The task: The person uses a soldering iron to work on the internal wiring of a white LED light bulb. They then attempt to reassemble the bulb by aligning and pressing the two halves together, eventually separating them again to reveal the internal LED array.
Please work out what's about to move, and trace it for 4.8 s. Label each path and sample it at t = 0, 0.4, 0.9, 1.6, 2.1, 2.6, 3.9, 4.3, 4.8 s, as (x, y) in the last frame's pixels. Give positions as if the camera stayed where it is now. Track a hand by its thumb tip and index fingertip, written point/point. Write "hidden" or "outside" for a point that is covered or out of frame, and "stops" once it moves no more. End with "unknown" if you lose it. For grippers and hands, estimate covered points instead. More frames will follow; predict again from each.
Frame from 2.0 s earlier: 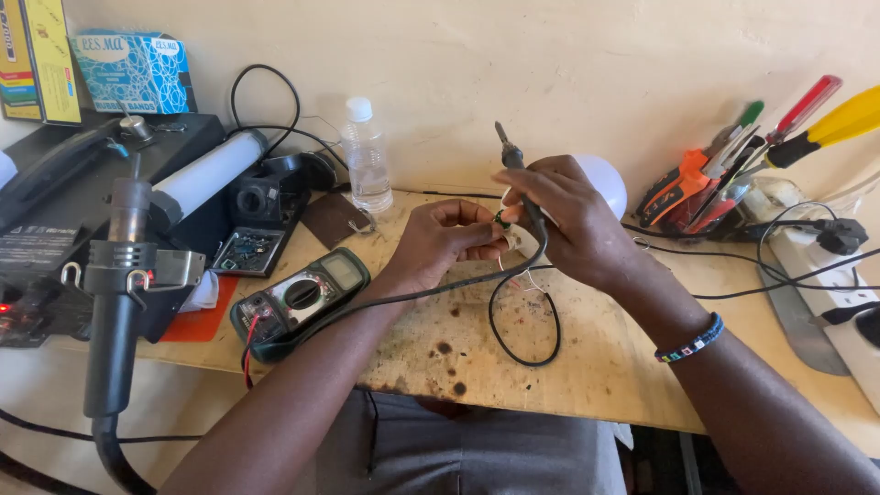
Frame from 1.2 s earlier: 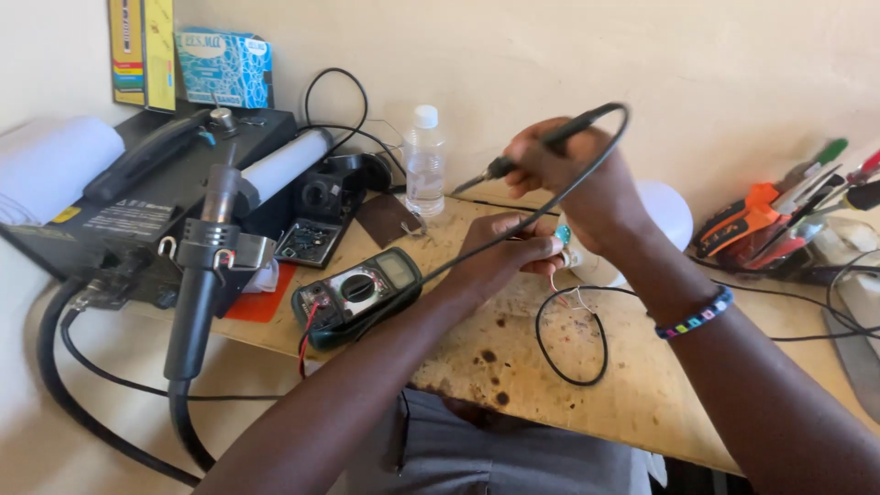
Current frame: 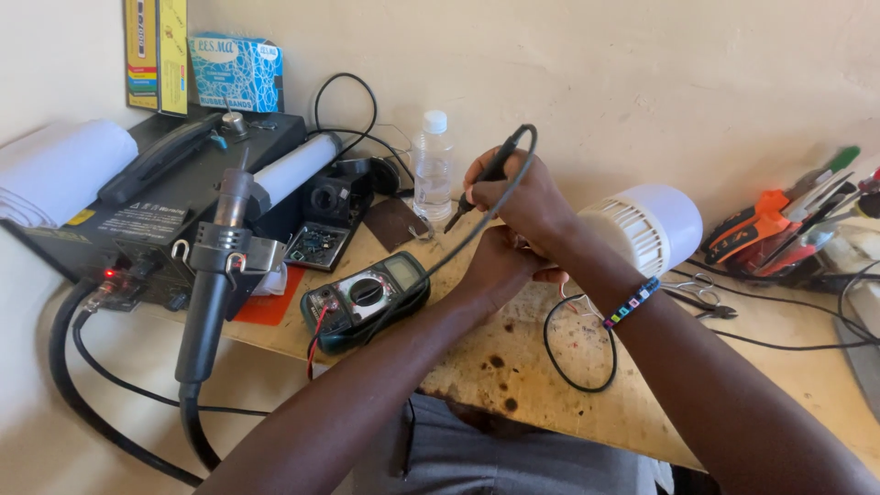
black soldering iron: (481, 180) (451, 178) (482, 176) (475, 181) (475, 182) (480, 170) (670, 169) (665, 171) (660, 174)
right hand: (470, 194)/(469, 182) (439, 191)/(434, 187) (469, 176)/(477, 185) (459, 180)/(468, 190) (462, 180)/(470, 189) (469, 166)/(473, 177) (647, 157)/(641, 171) stops

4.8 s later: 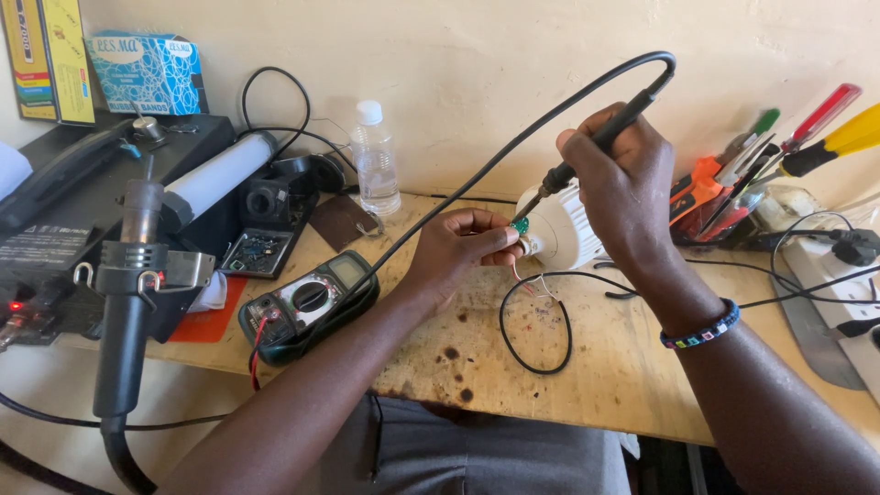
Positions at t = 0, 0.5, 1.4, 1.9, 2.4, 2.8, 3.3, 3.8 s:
black soldering iron: (591, 147) (589, 150) (591, 151) (586, 156) (576, 164) (569, 176) (573, 176) (580, 164)
right hand: (575, 135)/(569, 145) (569, 136)/(564, 149) (573, 143)/(568, 153) (571, 148)/(562, 157) (563, 155)/(557, 172) (541, 154)/(548, 173) (538, 161)/(553, 174) (556, 140)/(564, 159)

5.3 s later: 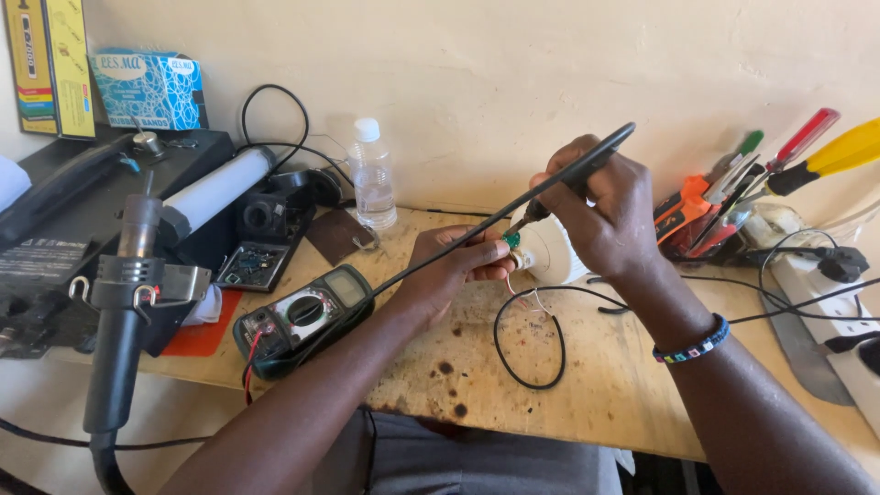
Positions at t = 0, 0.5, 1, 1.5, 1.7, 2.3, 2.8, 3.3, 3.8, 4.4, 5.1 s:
black soldering iron: (564, 187) (571, 185) (571, 186) (574, 185) (575, 182) (406, 177) (251, 227) (253, 231) stops
white LED bulb: (554, 246) (554, 246) (554, 246) (554, 246) (554, 246) (554, 246) (554, 246) (554, 246) (554, 246) (597, 220) (593, 216)
right hand: (532, 172)/(542, 186) (547, 160)/(554, 177) (549, 162)/(556, 178) (553, 163)/(559, 179) (553, 164)/(556, 177) (376, 194)/(381, 178) (226, 239)/(221, 225) (284, 231)/(251, 214) (518, 237)/(506, 212) (512, 246)/(508, 231) (512, 234)/(510, 231)

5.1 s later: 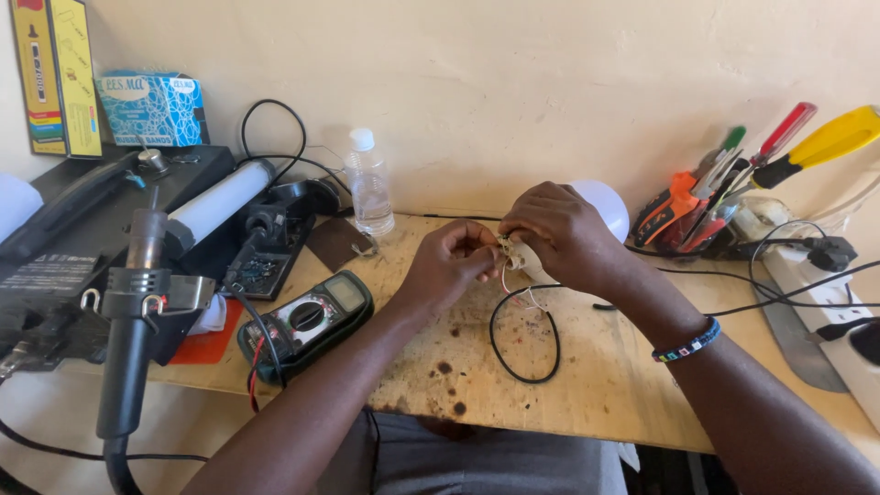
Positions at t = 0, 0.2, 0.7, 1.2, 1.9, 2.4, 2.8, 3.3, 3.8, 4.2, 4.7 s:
white LED bulb: (580, 214) (581, 219) (557, 229) (566, 230) (534, 231) (547, 227) (544, 227) stops
small green circuit board: (503, 239) (495, 244) (500, 245) (500, 245) (515, 297) (519, 271) (517, 276) (504, 256) (505, 253) (512, 268) (513, 281)
left hand: (499, 252)/(496, 246) (479, 231)/(481, 224) (483, 195)/(487, 208) (490, 203)/(489, 229) (498, 197)/(491, 216) (520, 253)/(517, 251) (512, 293)/(518, 268) (504, 263)/(507, 245) (504, 260)/(508, 247) (507, 252)/(517, 243) (499, 300)/(518, 267)
right hand: (504, 235)/(502, 232) (505, 233)/(505, 238) (562, 165)/(561, 157) (582, 149)/(609, 177) (552, 159)/(549, 172) (575, 153)/(565, 190) (573, 151)/(563, 187) (555, 191)/(552, 186) (544, 202)/(541, 204) stops

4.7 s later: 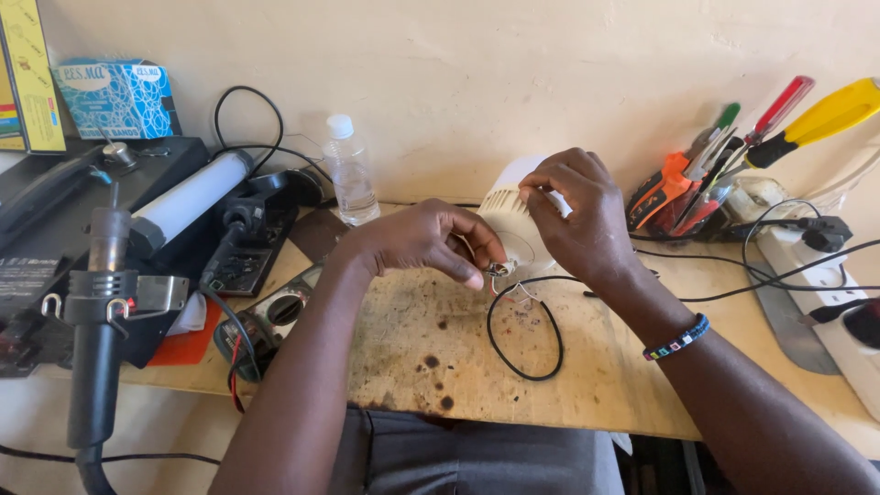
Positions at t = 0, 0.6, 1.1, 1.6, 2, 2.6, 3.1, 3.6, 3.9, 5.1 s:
small green circuit board: (496, 269) (485, 271) (487, 282) (492, 290) (491, 289) (488, 291) (486, 291) (483, 289) (483, 288) (492, 290)
left hand: (482, 289)/(502, 255) (476, 284)/(486, 259) (475, 293)/(488, 270) (484, 296)/(486, 281) (488, 297)/(488, 285) (481, 301)/(481, 280) (477, 303)/(485, 282) (476, 302)/(484, 281) (474, 303)/(482, 281) (461, 227)/(461, 230)
right hand: (526, 186)/(522, 189) (525, 187)/(522, 189) (525, 187)/(522, 189) (523, 186)/(521, 188) (523, 186)/(522, 189) (523, 186)/(521, 189) (523, 186)/(521, 187) (522, 186)/(521, 187) (523, 186)/(522, 188) (589, 140)/(576, 182)

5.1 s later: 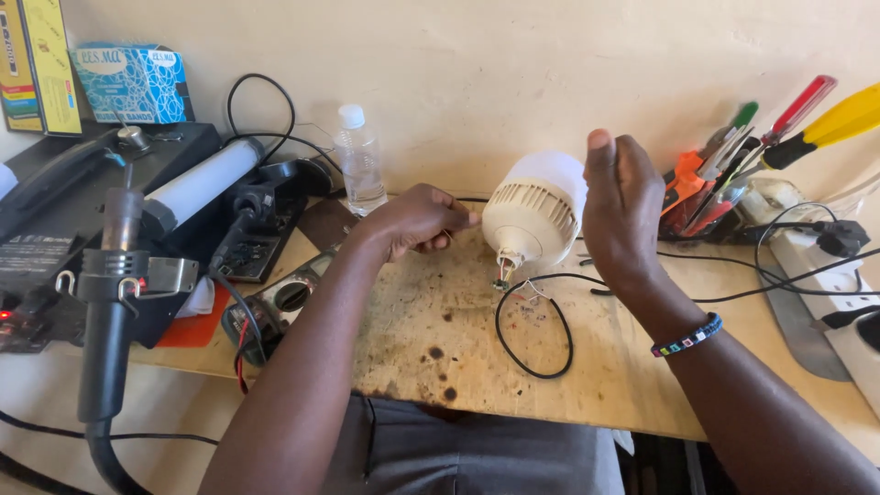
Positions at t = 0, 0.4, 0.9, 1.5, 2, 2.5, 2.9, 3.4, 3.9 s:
white LED bulb: (535, 210) (535, 210) (530, 213) (485, 197) stops
small green circuit board: (500, 285) (500, 285) (500, 285) (447, 285) (441, 287) stops
thin black power cable: (542, 375) (542, 375) (542, 375) (542, 375) (542, 375) (542, 375) (514, 344) stops
left hand: (471, 222)/(471, 225) (463, 199)/(464, 217) (483, 180)/(479, 217) (468, 142)/(463, 195) (487, 143)/(462, 159) (482, 147)/(450, 146) stops
right hand: (604, 137)/(589, 180) (611, 132)/(605, 168) (547, 151)/(578, 179) (521, 179)/(539, 167) (532, 197)/(538, 173) (532, 240)/(528, 235) (515, 272)/(513, 271) (516, 273)/(512, 275) (519, 270)/(515, 268)

